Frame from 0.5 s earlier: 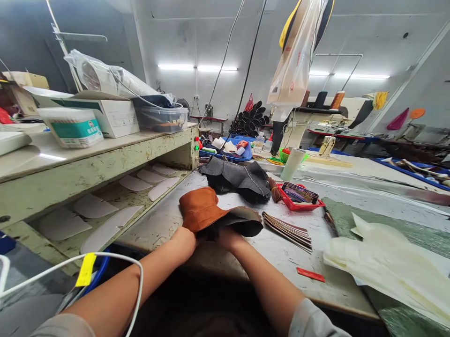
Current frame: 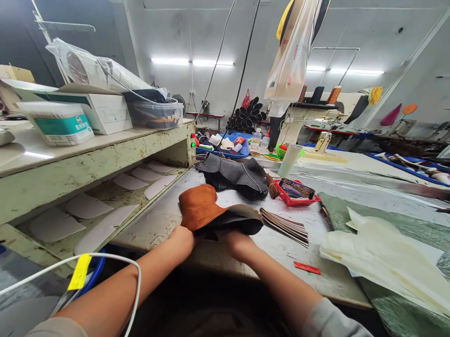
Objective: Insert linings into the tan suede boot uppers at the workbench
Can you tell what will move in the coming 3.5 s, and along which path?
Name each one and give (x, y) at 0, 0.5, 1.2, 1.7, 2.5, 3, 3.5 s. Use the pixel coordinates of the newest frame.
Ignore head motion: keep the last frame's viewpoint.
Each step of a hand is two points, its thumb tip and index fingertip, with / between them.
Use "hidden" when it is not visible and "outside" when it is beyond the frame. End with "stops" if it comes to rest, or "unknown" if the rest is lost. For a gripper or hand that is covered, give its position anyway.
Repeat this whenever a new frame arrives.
left hand: (217, 205)/(213, 204) (189, 262)/(191, 266) (174, 195)/(180, 192) (198, 168)/(195, 165) (208, 173)/(205, 173) (196, 220)/(191, 225) (199, 237)/(195, 245)

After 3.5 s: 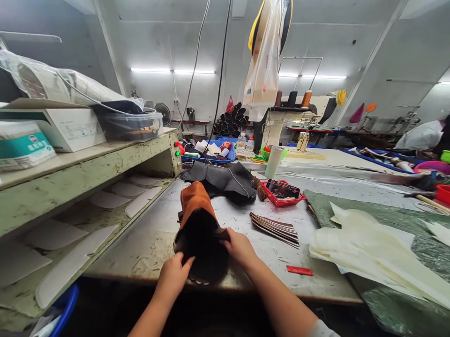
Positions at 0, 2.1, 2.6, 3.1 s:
tan suede boot upper: (200, 234) (207, 225) (193, 228) (194, 232)
left hand: (188, 255)/(184, 266) (215, 287)/(229, 260) (201, 251)/(199, 237) (202, 261)/(199, 238)
right hand: (223, 240)/(222, 233) (210, 229)/(209, 227) unknown

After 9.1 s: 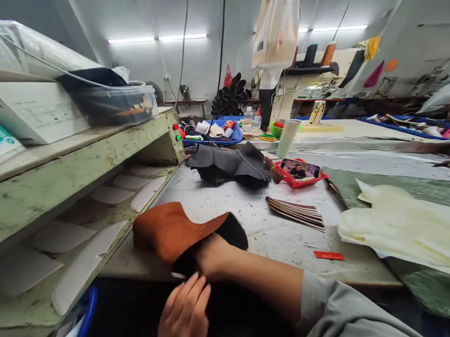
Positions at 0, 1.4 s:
tan suede boot upper: (186, 236) (213, 223)
left hand: (187, 309)/(201, 293) (202, 252)/(209, 246)
right hand: (192, 267)/(183, 249) (222, 272)/(210, 250)

